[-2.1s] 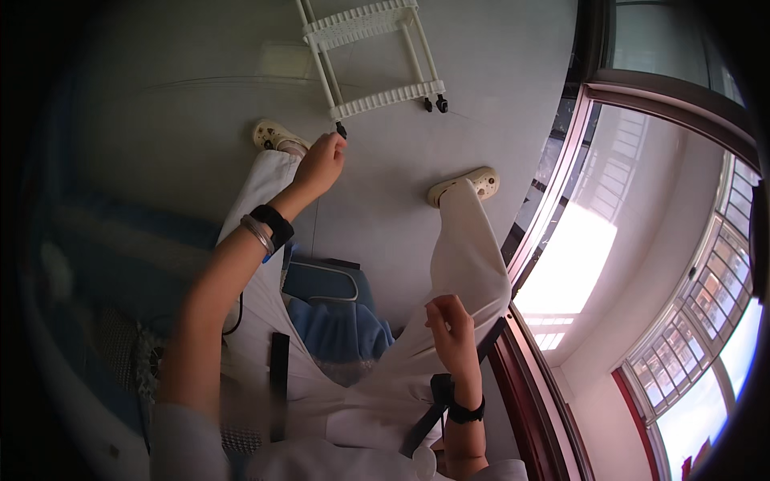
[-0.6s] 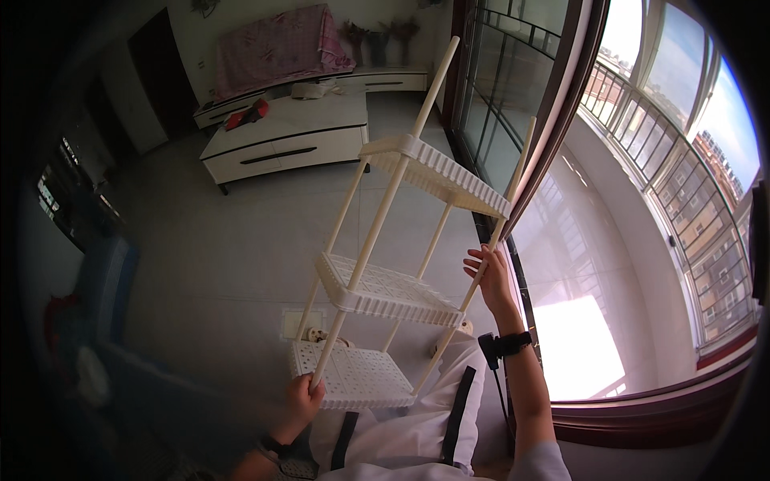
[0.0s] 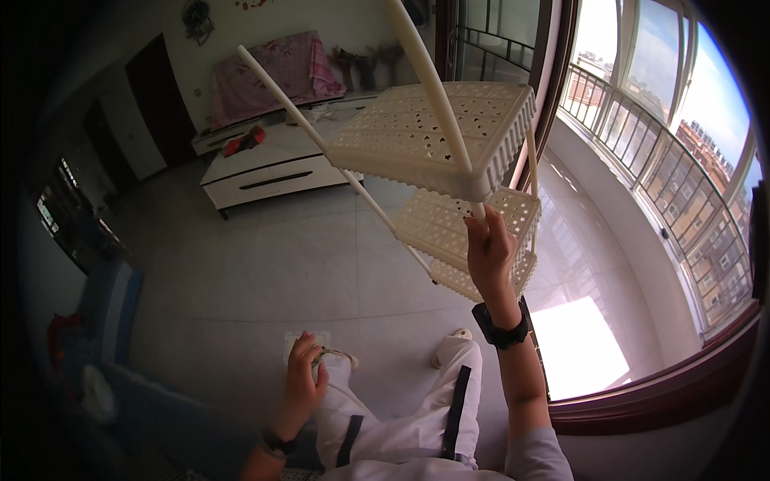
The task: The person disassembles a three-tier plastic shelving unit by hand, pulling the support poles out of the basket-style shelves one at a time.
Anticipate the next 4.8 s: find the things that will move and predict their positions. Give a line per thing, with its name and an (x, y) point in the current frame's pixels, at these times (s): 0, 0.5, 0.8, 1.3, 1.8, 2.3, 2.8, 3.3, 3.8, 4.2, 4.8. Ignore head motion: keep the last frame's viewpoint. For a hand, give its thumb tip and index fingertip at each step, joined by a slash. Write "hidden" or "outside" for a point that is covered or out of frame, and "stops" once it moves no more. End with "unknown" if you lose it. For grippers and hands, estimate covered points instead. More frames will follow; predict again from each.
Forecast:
white three-tier plastic shelving unit: (463, 216) (480, 336) (473, 337) (463, 349) (469, 351) (467, 350) (469, 347) (462, 340) (462, 343) (462, 343) (468, 341)
white plastic support pole: (427, 78) (306, 349) (300, 379) (292, 424) (292, 419) (289, 417) (294, 420) (293, 418) (282, 419) (284, 416) (286, 413)
white plastic support pole: (284, 101) (327, 335) hidden hidden hidden hidden hidden hidden hidden hidden hidden
left hand: (321, 365)/(317, 346) (378, 408)/(379, 391) (378, 411)/(369, 388) (355, 428)/(341, 418) (351, 423)/(340, 413) (346, 423)/(340, 414) (357, 421)/(343, 406) (355, 421)/(341, 401) (346, 416)/(332, 400) (344, 420)/(332, 410) (351, 414)/(339, 401)
right hand: (462, 218)/(474, 206) (417, 386)/(418, 372) (410, 406)/(406, 393) (386, 428)/(391, 417) (388, 423)/(392, 410) (384, 422)/(388, 410) (385, 417)/(390, 404) (374, 412)/(380, 403) (367, 413)/(373, 404) (369, 416)/(372, 408) (370, 411)/(372, 401)

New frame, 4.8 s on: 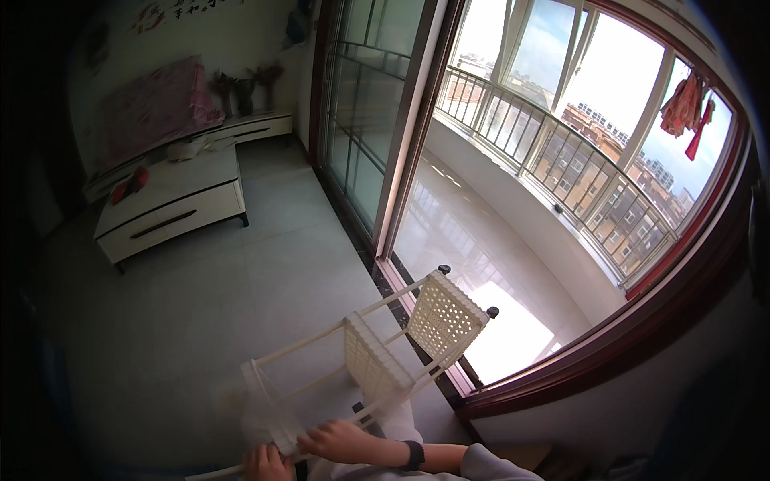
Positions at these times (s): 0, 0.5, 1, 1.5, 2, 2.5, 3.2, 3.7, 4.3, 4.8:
white three-tier plastic shelving unit: (373, 363) (371, 369) (371, 367) (369, 366) (367, 364) (365, 364) (362, 369) (361, 371) (338, 374) (326, 403)
white plastic support pole: (235, 470) outside outside outside (230, 477) outside outside outside outside outside
left hand: (292, 455)/(276, 447) (291, 465)/(277, 462) (285, 465)/(277, 459) (281, 468)/(277, 463) (281, 462)/(277, 455) (298, 466)/(283, 462) (289, 469)/(279, 470) (289, 472)/(280, 476) outside outside
right hand: (308, 448)/(306, 438) (312, 457)/(310, 449) (308, 456)/(310, 448) (309, 454)/(310, 445) (312, 449)/(309, 440) (312, 459)/(315, 449) (310, 460)/(320, 455) (311, 465)/(315, 454) (316, 454)/(325, 441) (334, 448)/(346, 436)

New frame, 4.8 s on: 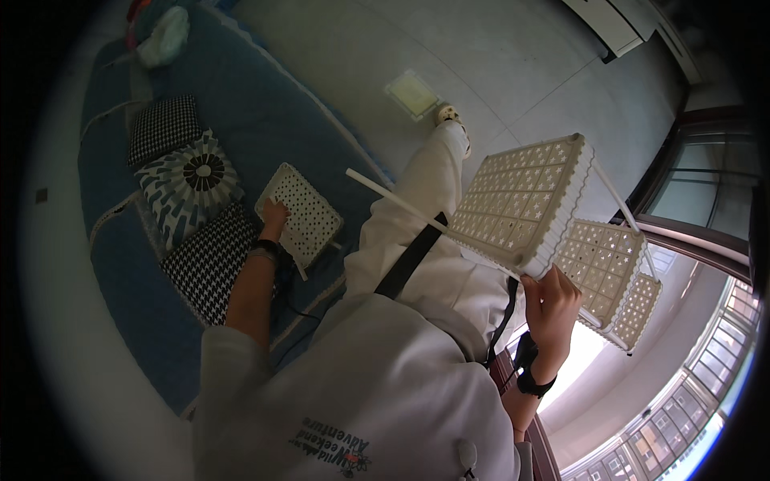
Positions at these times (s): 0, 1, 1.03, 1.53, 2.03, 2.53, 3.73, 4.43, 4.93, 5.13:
white three-tier plastic shelving unit: (584, 259) (591, 265) (593, 266) (562, 225) (574, 232) (597, 296) (587, 305) (580, 305) (586, 307) (585, 309)
white plastic support pole: (397, 201) (398, 208) (398, 210) (408, 211) (415, 237) (448, 219) (384, 219) (263, 213) (308, 179) (346, 177)
left hand: (281, 202)/(273, 197) (428, 233)/(432, 214) (429, 236)/(433, 218) (447, 236)/(449, 227) (452, 253)/(455, 243) (473, 273)/(476, 254) (425, 244)/(416, 228) (248, 197)/(248, 204) (326, 204)/(327, 201) (415, 172)/(420, 151)
right hand: (518, 275)/(541, 289) (525, 260)/(545, 264) (526, 258)/(547, 261) (493, 237)/(503, 233) (494, 255)/(505, 262) (512, 295)/(518, 304) (461, 292)/(477, 293) (468, 293)/(485, 299) (468, 296)/(486, 299) (464, 305)/(475, 304)

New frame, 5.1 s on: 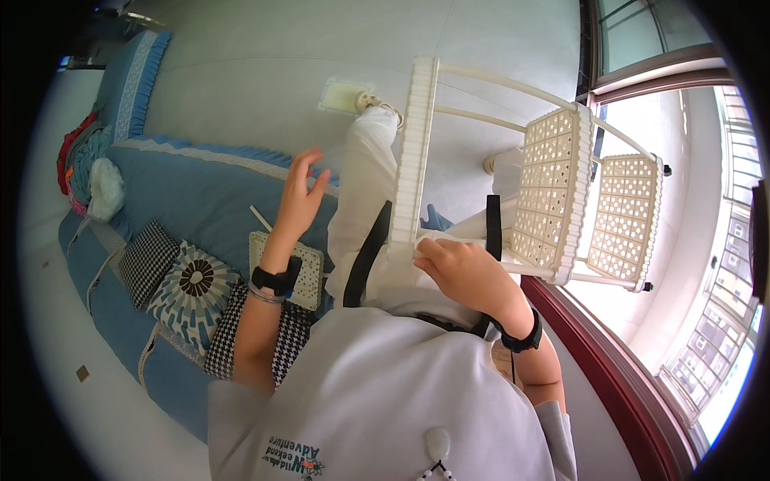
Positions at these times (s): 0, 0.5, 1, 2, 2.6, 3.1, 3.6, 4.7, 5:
white three-tier plastic shelving unit: (547, 192) (560, 189) (570, 196) (543, 159) (545, 165) (545, 163) (550, 163) (563, 131) (552, 122)
left hand: (327, 175)/(320, 156) (447, 97)/(465, 86) (475, 132)/(499, 132) (390, 202)/(401, 193) (388, 229)/(396, 219) (403, 226)/(400, 209) (409, 83)/(411, 48) (460, 147)/(468, 136) (460, 171)/(470, 161)
right hand: (420, 259)/(432, 252) (445, 273)/(439, 257) (584, 162)/(594, 131) (493, 222)/(501, 219) (489, 239)/(499, 229) (492, 234)/(505, 231) (492, 238)/(504, 236) (539, 164)/(557, 167) (540, 185)/(557, 182)

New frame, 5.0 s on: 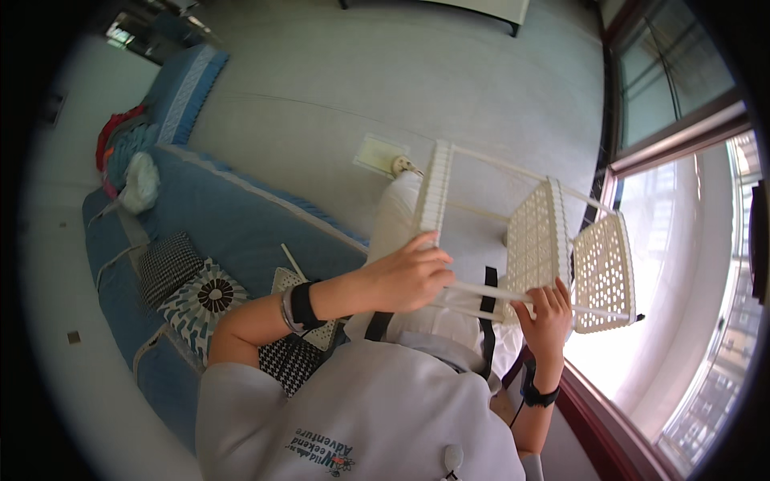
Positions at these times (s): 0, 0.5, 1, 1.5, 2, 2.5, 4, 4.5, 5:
white three-tier plastic shelving unit: (534, 247) (520, 253) (527, 253) (538, 253) (544, 238) (544, 239) (557, 264) stops
left hand: (434, 287)/(444, 280) (426, 292)/(441, 281) (453, 190)/(450, 142) (479, 153)/(455, 148) (454, 229)/(445, 212) (439, 247)/(446, 234) (421, 280)/(423, 276) (426, 274)/(429, 266) (422, 275)/(427, 269)
right hand: (511, 301)/(529, 299) (519, 304)/(534, 304) (507, 315)/(523, 313) (498, 327)/(514, 325) (505, 300)/(511, 296) (527, 258)/(542, 252) (513, 310)/(545, 317) (515, 300)/(542, 305) (514, 303)/(543, 306)

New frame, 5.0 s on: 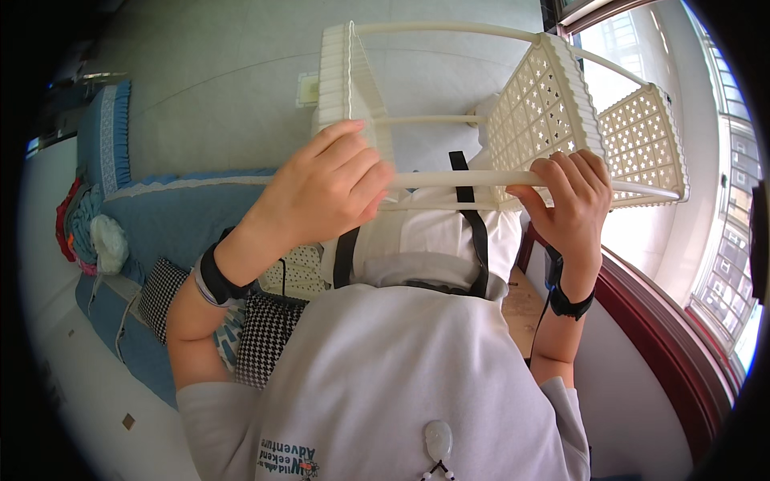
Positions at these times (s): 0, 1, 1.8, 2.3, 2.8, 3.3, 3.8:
white three-tier plastic shelving unit: (535, 120) (550, 141) (561, 166) (572, 172) (585, 189) stops
left hand: (371, 185)/(373, 176) (408, 212)/(394, 203) (416, 226)/(425, 175) (435, 219)/(453, 187) (463, 242)/(473, 222) (474, 249)/(490, 234) (473, 256)/(486, 241)
right hand: (504, 182)/(542, 178) (475, 207)/(507, 203) (455, 224)/(464, 219) (457, 196)/(468, 201) (482, 203)/(497, 215) (484, 207)/(512, 221) (489, 221)/(508, 227)

